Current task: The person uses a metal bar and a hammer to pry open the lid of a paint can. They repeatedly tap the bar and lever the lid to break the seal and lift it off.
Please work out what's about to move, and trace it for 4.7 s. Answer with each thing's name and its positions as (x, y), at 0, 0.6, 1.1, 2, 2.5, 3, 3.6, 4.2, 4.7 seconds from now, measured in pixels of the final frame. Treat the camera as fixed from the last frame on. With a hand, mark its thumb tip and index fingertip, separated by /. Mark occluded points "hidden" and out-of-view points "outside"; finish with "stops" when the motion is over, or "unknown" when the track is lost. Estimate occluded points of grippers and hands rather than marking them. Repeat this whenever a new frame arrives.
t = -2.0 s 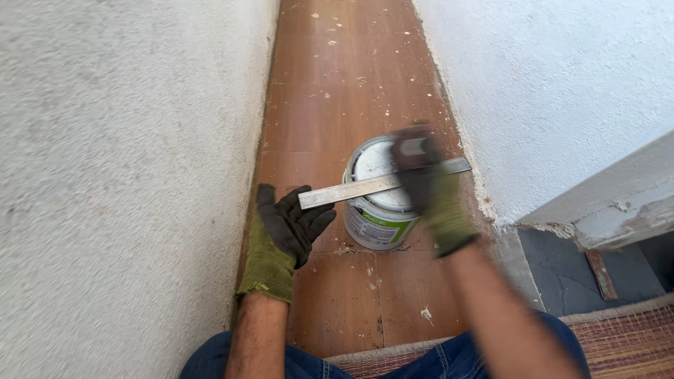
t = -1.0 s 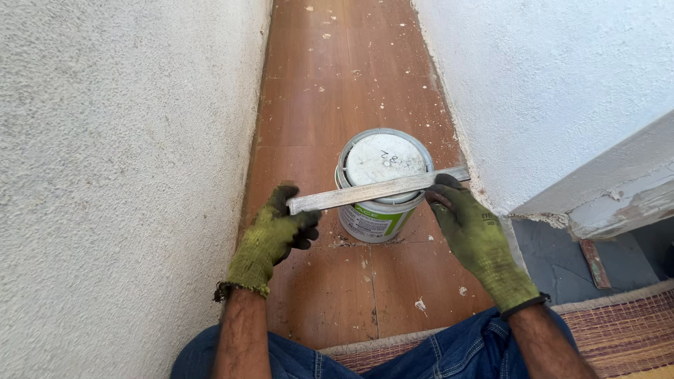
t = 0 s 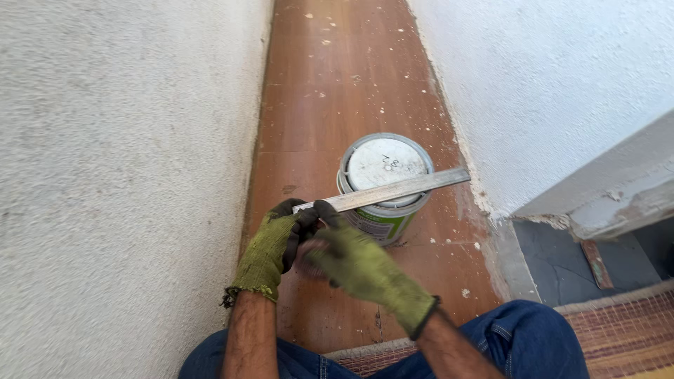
orange hand tool with abrasive pad: (313, 258) (390, 203) (401, 193) (400, 186) (408, 187) (411, 186) (385, 193) (402, 195) (398, 195)
left hand: (315, 204)/(319, 210) (364, 209)/(344, 196) (367, 210)/(345, 198) (364, 200)/(353, 181) (364, 202)/(353, 183) (364, 203)/(353, 185) (363, 200)/(354, 178) (364, 197)/(358, 178) (361, 199)/(361, 176)
right hand: (324, 248)/(318, 237) (379, 212)/(383, 185) (390, 199)/(391, 180) (384, 197)/(386, 179) (388, 198)/(391, 179) (388, 202)/(399, 174) (371, 199)/(380, 173) (393, 200)/(399, 177) (388, 200)/(393, 176)

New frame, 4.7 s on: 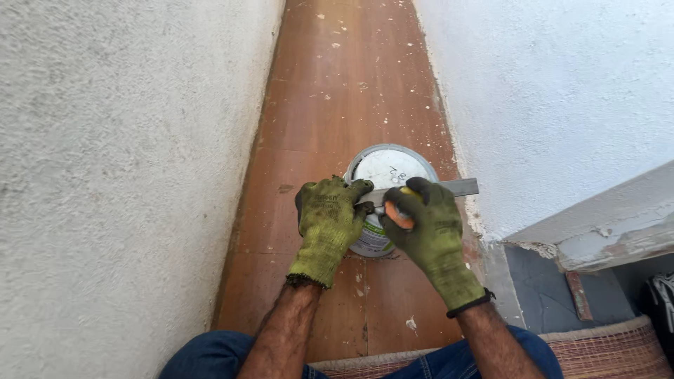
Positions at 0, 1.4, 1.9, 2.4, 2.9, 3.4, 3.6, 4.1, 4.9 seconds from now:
flat metal bar: (390, 196) (390, 198) (387, 196) (386, 198) (379, 199) (395, 196) (400, 197) (403, 202) (392, 207)
orange hand tool with abrasive pad: (402, 211) (420, 207) (413, 211) (434, 201) (429, 198) (363, 203) (337, 205) (326, 216) (444, 206)
left hand: (364, 211)/(366, 187) (368, 211)/(363, 190) (364, 209)/(359, 187) (358, 211)/(349, 195) (308, 195)/(298, 211) (314, 206)/(313, 200) (315, 207)/(320, 205) (317, 205)/(319, 195) (340, 224)/(328, 220)
right hand: (392, 215)/(399, 191) (392, 215)/(404, 190) (397, 219)/(404, 196) (416, 207)/(425, 184) (408, 205)/(415, 182) (346, 211)/(348, 188) (328, 221)/(325, 195) (319, 222)/(320, 197) (427, 208)/(435, 191)

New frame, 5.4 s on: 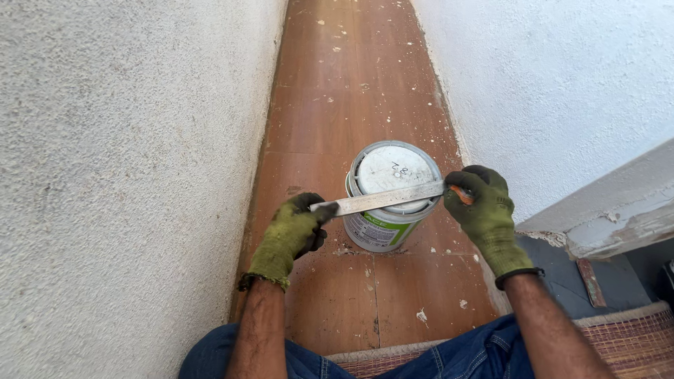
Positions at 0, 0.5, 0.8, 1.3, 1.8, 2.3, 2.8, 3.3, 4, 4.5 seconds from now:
flat metal bar: (392, 197) (392, 197) (388, 200) (393, 198) (394, 200) (393, 199) (397, 198) (397, 196) (397, 191) (380, 176)
orange hand tool with abrasive pad: (462, 194) (346, 221) (449, 199) (422, 205) (419, 207) (407, 213) (381, 216) (340, 220) (410, 181) (373, 186)
left hand: (333, 209)/(326, 212) (269, 183)/(316, 185) (274, 184)/(315, 183) (279, 180)/(318, 182) (279, 180)/(318, 182) (281, 180)/(319, 181) (276, 180)/(321, 179) (270, 182)/(323, 181) (373, 235)/(353, 241) (342, 211)/(335, 216)
right hand: (444, 198)/(447, 185) (339, 231)/(337, 207) (433, 201)/(438, 184) (406, 214)/(404, 198) (407, 213)/(410, 195) (398, 213)/(399, 199) (375, 213)/(375, 196) (329, 223)/(322, 202) (399, 177)/(408, 168) (365, 196)/(360, 173)

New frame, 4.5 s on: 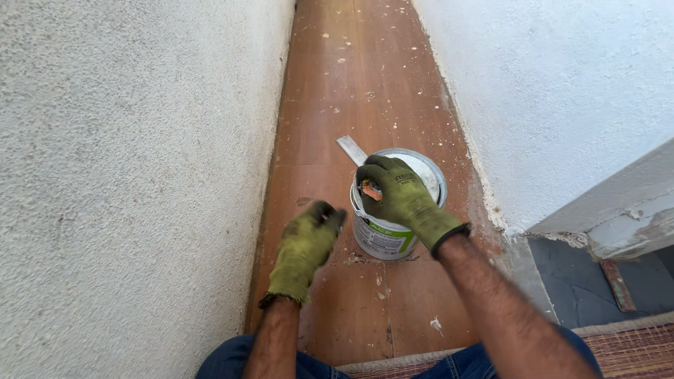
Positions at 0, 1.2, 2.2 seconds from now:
flat metal bar: (379, 179) (329, 207) (340, 205)
orange hand tool with abrasive pad: (373, 189) (415, 191) (413, 188)
left hand: (342, 215)/(337, 220) (277, 187)/(282, 191) (368, 206)/(345, 204)
right hand: (365, 200)/(359, 177) (405, 195)/(406, 177) (402, 163)/(410, 167)

